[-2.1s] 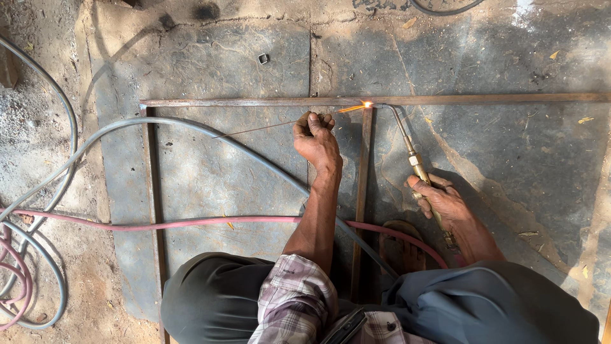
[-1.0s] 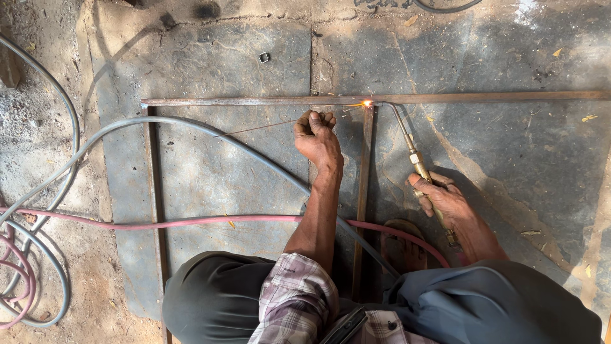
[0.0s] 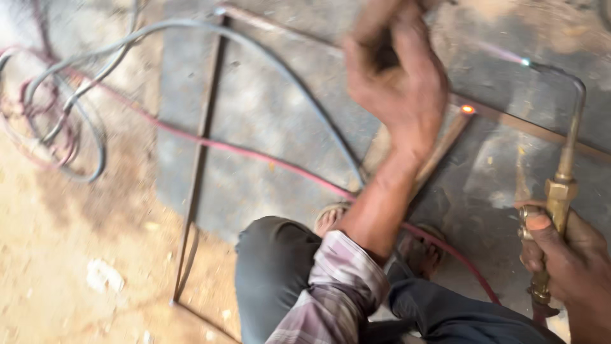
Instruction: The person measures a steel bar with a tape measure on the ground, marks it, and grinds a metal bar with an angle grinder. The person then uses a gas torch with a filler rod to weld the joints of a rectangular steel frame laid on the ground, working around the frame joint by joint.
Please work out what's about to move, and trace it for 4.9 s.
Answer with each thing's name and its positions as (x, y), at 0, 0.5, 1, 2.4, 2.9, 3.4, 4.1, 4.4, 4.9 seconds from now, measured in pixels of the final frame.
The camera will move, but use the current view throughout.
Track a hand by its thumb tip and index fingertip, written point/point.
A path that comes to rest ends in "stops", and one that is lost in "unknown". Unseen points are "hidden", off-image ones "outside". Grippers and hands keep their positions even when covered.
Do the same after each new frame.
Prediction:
brass gas welding torch: (559, 199) outside outside outside outside outside outside outside outside
thin filler rod: (273, 158) outside outside hidden hidden hidden hidden hidden hidden
rectangular steel frame: (430, 167) (430, 167) (430, 167) (430, 167) (356, 339) outside outside outside outside
left hand: (400, 20)/(396, 15) outside outside outside unknown
right hand: (535, 214)/(519, 205) outside/(507, 334) outside outside outside outside unknown

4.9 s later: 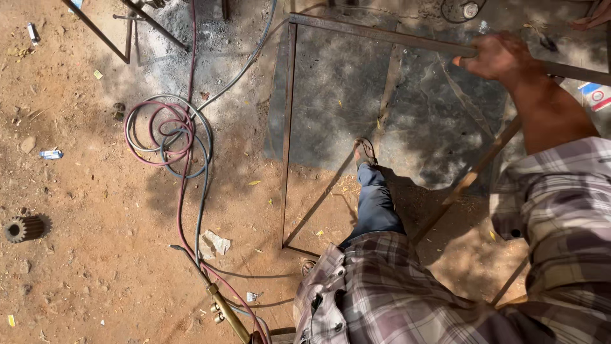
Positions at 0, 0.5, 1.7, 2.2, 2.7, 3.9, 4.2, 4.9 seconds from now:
brass gas welding torch: (222, 305) (254, 209) (366, 47) (346, 71) (342, 79) (338, 87) (337, 82) (338, 89)
thin filler rod: hidden hidden hidden (274, 78) (287, 63) (289, 71) stops
rectangular steel frame: (473, 175) (419, 126) (403, 110) stops
left hand: (264, 308)/(262, 312) (280, 237)/(279, 238) (292, 78)/(296, 79) (281, 75)/(278, 77) (297, 60)/(294, 61) (297, 67)/(295, 68) stops
right hand: (446, 63)/(471, 50) (408, 105)/(414, 94) (356, 44)/(353, 56) (338, 68)/(336, 79) (335, 76)/(333, 89) (333, 86)/(330, 100) (331, 80)/(328, 94) (334, 89)/(331, 101)

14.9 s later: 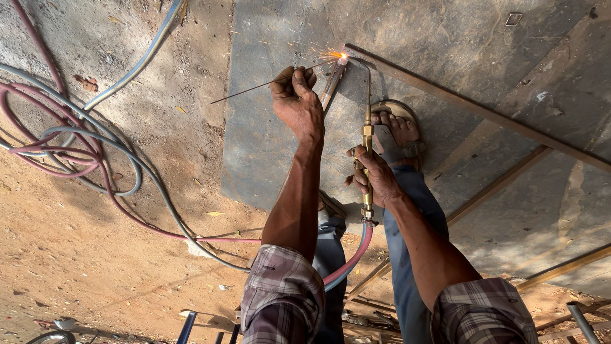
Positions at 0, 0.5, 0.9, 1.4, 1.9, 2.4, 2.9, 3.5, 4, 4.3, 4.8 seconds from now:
brass gas welding torch: (368, 139) (367, 138) (367, 139) (367, 138) (367, 138) (366, 138) (366, 137) (468, 182) (574, 249) (552, 226) (521, 211)
thin filler rod: (275, 81) (276, 82) (275, 83) (276, 81) (275, 83) (276, 83) (277, 84) (264, 187) (407, 233) (473, 187) (482, 147)
left hand: (299, 73)/(295, 69) (299, 74)/(294, 71) (298, 75)/(294, 71) (300, 74)/(296, 70) (300, 75)/(296, 71) (299, 75)/(295, 71) (301, 75)/(296, 71) (289, 164)/(282, 163) (426, 226)/(413, 222) (486, 182)/(477, 180) (500, 145)/(490, 139)
right hand: (361, 148)/(348, 158) (361, 148)/(348, 157) (361, 149)/(348, 158) (361, 149)/(348, 157) (360, 149)/(347, 158) (360, 149)/(347, 158) (360, 148)/(346, 156) (453, 195)/(435, 191) (549, 252)/(537, 254) (542, 229)/(524, 228) (519, 217)/(499, 218)

